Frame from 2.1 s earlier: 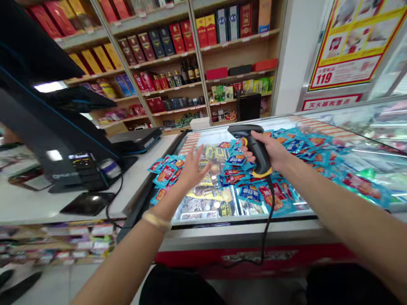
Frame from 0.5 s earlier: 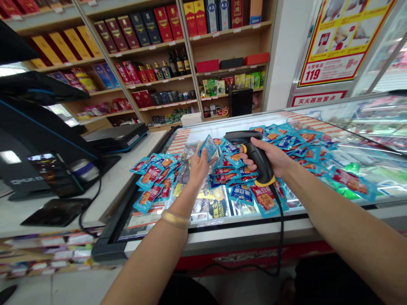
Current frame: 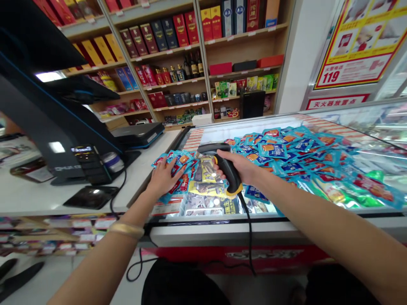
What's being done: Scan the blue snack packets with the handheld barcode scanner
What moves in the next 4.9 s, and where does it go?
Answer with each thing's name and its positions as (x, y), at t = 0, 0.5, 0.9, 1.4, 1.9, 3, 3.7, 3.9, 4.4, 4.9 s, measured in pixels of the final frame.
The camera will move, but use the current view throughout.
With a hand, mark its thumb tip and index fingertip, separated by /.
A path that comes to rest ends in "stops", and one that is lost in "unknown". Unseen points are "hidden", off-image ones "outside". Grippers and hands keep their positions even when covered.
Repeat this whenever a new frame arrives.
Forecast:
black and yellow barcode scanner: (226, 165) (253, 152) (289, 143) (284, 147) (284, 147) (274, 158) (217, 172) (216, 171) (264, 147) (283, 150)
blue snack packet: hidden hidden hidden (248, 157) (237, 146) (224, 139) (165, 166) (167, 163) hidden hidden
left hand: (180, 168)/(174, 157) (195, 159)/(189, 146) (264, 164)/(254, 143) (258, 168)/(254, 146) (235, 140)/(242, 146) (216, 138)/(230, 136) (182, 172)/(171, 161) (183, 169)/(175, 158) (217, 165)/(210, 144) (253, 178)/(251, 157)
right hand: (216, 152)/(215, 163) (243, 137)/(241, 147) (283, 129)/(277, 135) (277, 133)/(273, 140) (278, 133)/(273, 138) (263, 144)/(261, 154) (204, 160)/(206, 171) (205, 159)/(205, 169) (256, 131)/(253, 140) (276, 137)/(273, 144)

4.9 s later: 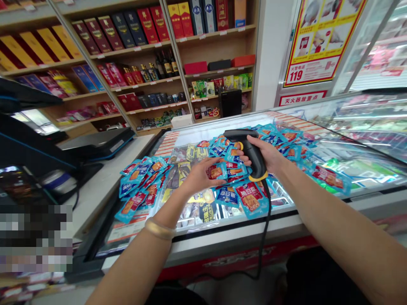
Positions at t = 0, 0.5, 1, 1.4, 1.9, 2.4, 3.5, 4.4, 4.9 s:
black and yellow barcode scanner: (252, 151) (250, 156) (245, 162) (244, 163) (214, 162) (177, 177) (257, 141) (248, 153) (247, 157)
blue snack packet: (218, 172) (201, 158) (198, 159) (199, 160) (151, 149) (135, 173) hidden hidden hidden
blue snack packet: hidden hidden hidden hidden hidden hidden (240, 160) (206, 141) (203, 140)
left hand: (226, 182)/(223, 160) (202, 153)/(203, 150) (185, 147)/(201, 149) (188, 147)/(201, 150) (150, 150)/(154, 150) (145, 173)/(140, 164) (240, 169)/(240, 150) (196, 137)/(213, 140) (193, 137)/(208, 140)
right hand: (244, 138)/(242, 145) (241, 141)/(238, 150) (235, 147)/(233, 158) (234, 150)/(233, 162) (202, 148)/(202, 160) (163, 163)/(163, 176) (251, 122)/(244, 133) (238, 137)/(236, 148) (234, 143)/(233, 154)

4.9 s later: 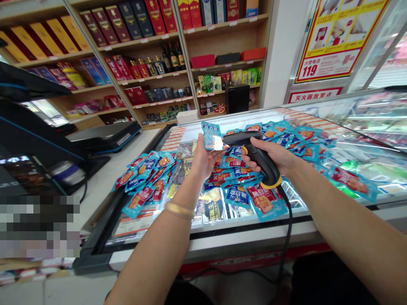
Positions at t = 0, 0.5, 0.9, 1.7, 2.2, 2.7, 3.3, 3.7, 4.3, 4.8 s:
black and yellow barcode scanner: (259, 155) (244, 154) (191, 169) (265, 140) (268, 141) (259, 149) (256, 153) (256, 149) (196, 164) (258, 140)
blue snack packet: (212, 136) (163, 132) (137, 173) hidden hidden hidden hidden hidden hidden hidden
blue snack packet: hidden hidden hidden (228, 149) (243, 143) (208, 145) (213, 147) (200, 141) (146, 164) hidden
left hand: (202, 132)/(217, 136) (163, 134)/(168, 135) (150, 171)/(143, 163) (235, 153)/(227, 137) (247, 154)/(240, 138) (210, 146)/(211, 146) (218, 147)/(218, 151) (193, 134)/(205, 139) (160, 165)/(157, 158) (216, 158)/(213, 139)
right hand: (246, 139)/(244, 151) (234, 136)/(230, 148) (178, 154)/(178, 168) (257, 122)/(253, 132) (262, 122)/(256, 133) (251, 132)/(247, 143) (246, 136)/(244, 149) (248, 131)/(243, 143) (186, 149)/(183, 161) (249, 123)/(243, 135)

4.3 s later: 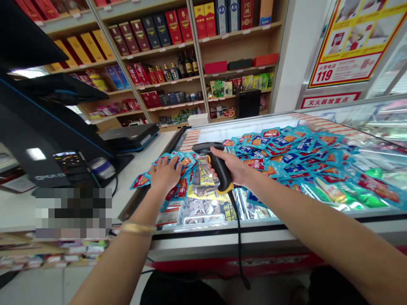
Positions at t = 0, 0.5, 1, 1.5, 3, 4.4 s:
black and yellow barcode scanner: (219, 164) (279, 143) (290, 149) (288, 151) (228, 161) (282, 154)
blue snack packet: hidden (251, 164) (252, 165) (238, 147) (167, 160) hidden
left hand: (180, 163)/(177, 157) (236, 159)/(232, 141) (253, 173)/(250, 160) (238, 149)/(240, 154) (175, 158)/(173, 151) (229, 163)/(233, 157)
right hand: (209, 149)/(208, 161) (270, 127)/(265, 138) (280, 132)/(274, 144) (279, 134)/(274, 144) (219, 145)/(218, 158) (271, 139)/(266, 149)

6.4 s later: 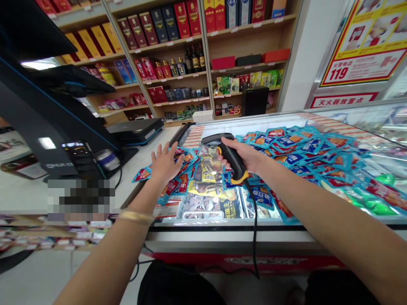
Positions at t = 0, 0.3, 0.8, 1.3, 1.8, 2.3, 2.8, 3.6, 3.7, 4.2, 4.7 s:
black and yellow barcode scanner: (230, 154) (267, 143) (275, 147) (270, 151) (268, 154) (258, 149) (224, 156) (275, 152) (276, 151) (271, 155) (268, 159)
blue snack packet: (236, 166) (236, 166) (236, 167) (229, 150) (229, 150) (199, 131) (169, 157) hidden hidden hidden hidden
blue snack packet: (240, 177) (240, 177) (240, 177) (240, 177) (240, 177) (240, 177) (240, 176) (241, 175) (239, 174) (212, 156) (226, 151)
left hand: (182, 155)/(177, 144) (226, 161)/(225, 143) (232, 176)/(239, 158) (221, 145)/(231, 150) (223, 145)/(231, 148) (201, 136)/(197, 128) (179, 159)/(173, 149) (246, 189)/(243, 165) (244, 186)/(241, 166) (204, 151)/(211, 153) (220, 145)/(229, 152)
right hand: (220, 140)/(219, 151) (259, 127)/(254, 136) (266, 130)/(260, 140) (260, 136)/(255, 147) (257, 139)/(255, 150) (251, 133)/(245, 143) (216, 142)/(213, 153) (268, 135)/(262, 144) (270, 135)/(264, 145) (262, 139)/(259, 150) (260, 144)/(257, 154)

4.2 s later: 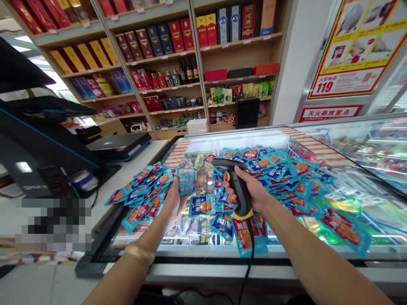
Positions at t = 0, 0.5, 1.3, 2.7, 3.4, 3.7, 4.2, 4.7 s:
black and yellow barcode scanner: (238, 184) (236, 187) (237, 191) (240, 174) (233, 181) (232, 183) (232, 184) (212, 178)
blue snack packet: (186, 180) (199, 176) (200, 177) (148, 176) hidden hidden hidden hidden
blue snack packet: (202, 205) (202, 205) (202, 205) (203, 204) (199, 175) (200, 177) (200, 176) (160, 162)
left hand: (179, 174)/(188, 175) (194, 169)/(206, 175) (195, 171)/(207, 177) (205, 215)/(210, 190) (194, 169)/(203, 173) (195, 169)/(203, 173) (195, 168)/(204, 173) (164, 164)/(164, 157)
right hand: (231, 167)/(226, 179) (230, 171)/(226, 181) (229, 173)/(226, 184) (235, 158)/(228, 168) (227, 164)/(221, 174) (224, 166)/(217, 178) (225, 167)/(218, 176) (207, 161)/(202, 173)

